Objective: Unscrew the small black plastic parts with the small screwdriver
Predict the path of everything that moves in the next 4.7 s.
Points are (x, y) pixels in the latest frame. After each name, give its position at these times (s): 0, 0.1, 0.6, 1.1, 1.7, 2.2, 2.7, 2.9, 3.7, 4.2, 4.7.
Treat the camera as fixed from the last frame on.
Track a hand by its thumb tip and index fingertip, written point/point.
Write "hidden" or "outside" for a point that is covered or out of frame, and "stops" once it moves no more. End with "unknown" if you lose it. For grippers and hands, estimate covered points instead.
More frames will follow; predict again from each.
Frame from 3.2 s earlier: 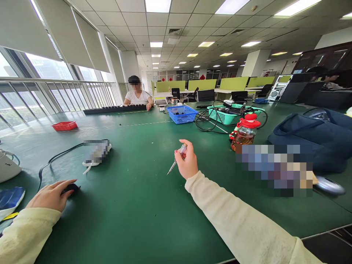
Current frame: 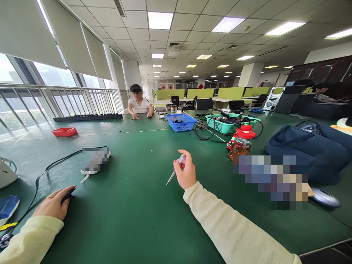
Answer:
small silver screwdriver: (175, 169) (176, 169) (176, 170) (175, 171) (175, 171) (175, 172) (173, 168) (173, 167) (173, 171) (168, 173) (169, 172)
black plastic housing: (68, 197) (71, 195) (71, 196) (71, 196) (70, 197) (78, 186) (165, 199) (165, 197) (160, 192) stops
left hand: (68, 192)/(74, 185) (69, 192)/(78, 185) (71, 191)/(78, 191) (72, 189)/(78, 187) (73, 192)/(74, 190) (73, 190)/(82, 182) (164, 202)/(173, 198) (163, 195)/(170, 191) (159, 195)/(160, 184) (159, 193)/(163, 183) (159, 193)/(163, 182)
right hand: (175, 161)/(178, 153) (175, 162)/(178, 153) (175, 162)/(177, 154) (175, 162)/(177, 154) (174, 162)/(177, 154) (174, 163)/(176, 155) (172, 162)/(177, 155) (172, 162)/(177, 155) (173, 168)/(174, 158) (166, 171)/(167, 160) (166, 169)/(169, 169)

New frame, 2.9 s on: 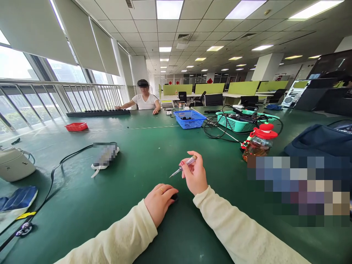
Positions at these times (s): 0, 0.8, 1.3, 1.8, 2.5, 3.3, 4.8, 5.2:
small silver screwdriver: (183, 167) (184, 173) (178, 174) (179, 173) (181, 176) (181, 176) (182, 175) (183, 173)
black plastic housing: (174, 197) (168, 192) stops
left hand: (171, 195)/(179, 192) (167, 195)/(168, 184) (167, 193)/(171, 182) (167, 193)/(171, 182) (167, 192)/(171, 182) (168, 192)/(171, 183) (167, 192)/(169, 185) (168, 192)/(169, 185)
right hand: (182, 162)/(187, 155) (184, 169)/(185, 158) (176, 172)/(177, 160) (176, 169)/(179, 170) (178, 166)/(180, 177) (177, 167)/(180, 181) (179, 161)/(185, 177) (181, 158)/(185, 174)

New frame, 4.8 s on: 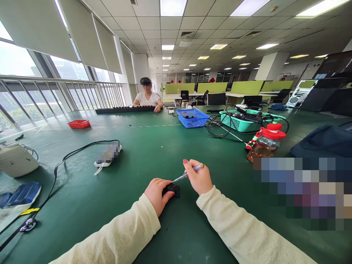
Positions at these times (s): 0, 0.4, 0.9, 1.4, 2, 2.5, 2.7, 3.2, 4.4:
right hand: (185, 160)/(190, 176) (186, 157)/(190, 173) (184, 157)/(188, 171) (193, 153)/(190, 167) (191, 156)/(190, 171) (191, 151)/(190, 166) (192, 150)/(189, 165) (194, 152)/(188, 161) (188, 156)/(189, 150)

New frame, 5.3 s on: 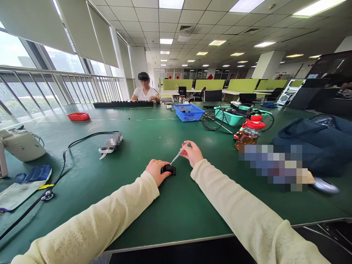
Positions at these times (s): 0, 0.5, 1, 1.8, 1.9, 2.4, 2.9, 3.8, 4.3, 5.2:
right hand: (181, 144)/(184, 143) (181, 145)/(183, 142) (179, 146)/(182, 143) (180, 147)/(184, 145) (181, 147)/(185, 146) (181, 148)/(184, 146) (182, 144)/(184, 138) (180, 146)/(181, 138) (176, 150)/(174, 139) (182, 148)/(182, 141)

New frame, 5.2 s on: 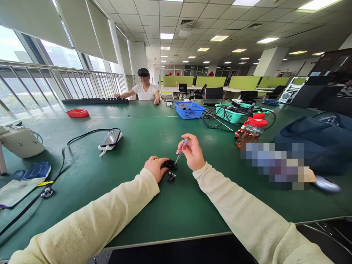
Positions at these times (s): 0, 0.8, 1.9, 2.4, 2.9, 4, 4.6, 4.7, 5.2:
small silver screwdriver: (181, 151) (171, 156) (177, 149) (187, 143) (187, 143) (186, 145) stops
black plastic housing: (169, 164) (167, 165) (171, 162) (170, 165) (170, 165) (104, 163) stops
black plastic insert with metal contacts: (172, 177) (172, 177) (172, 177) (172, 177) (171, 172) (98, 169) (95, 155) (94, 157) (95, 158)
left hand: (165, 168)/(168, 160) (165, 169)/(167, 159) (164, 163)/(169, 155) (156, 172)/(158, 166) (173, 176)/(175, 170) (99, 168)/(104, 166) (104, 152)/(101, 152) stops
right hand: (183, 146)/(182, 138) (171, 157)/(166, 151) (178, 146)/(180, 138) (188, 139)/(193, 134) (189, 138)/(194, 132) (188, 139)/(192, 133) stops

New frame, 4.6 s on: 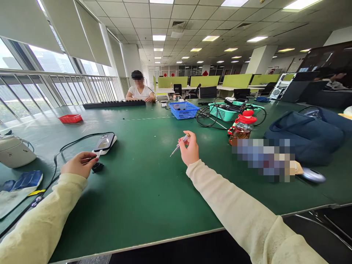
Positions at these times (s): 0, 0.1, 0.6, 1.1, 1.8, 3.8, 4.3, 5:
black plastic insert with metal contacts: (88, 161) (87, 162) (88, 164) hidden hidden (87, 167) (82, 178) (79, 176)
left hand: (97, 157)/(95, 157) (98, 158)/(95, 157) (95, 158)/(97, 156) (99, 164)/(100, 161) (96, 165)/(100, 163) (94, 165)/(98, 160) (87, 167)/(85, 165) (84, 171)/(81, 171)

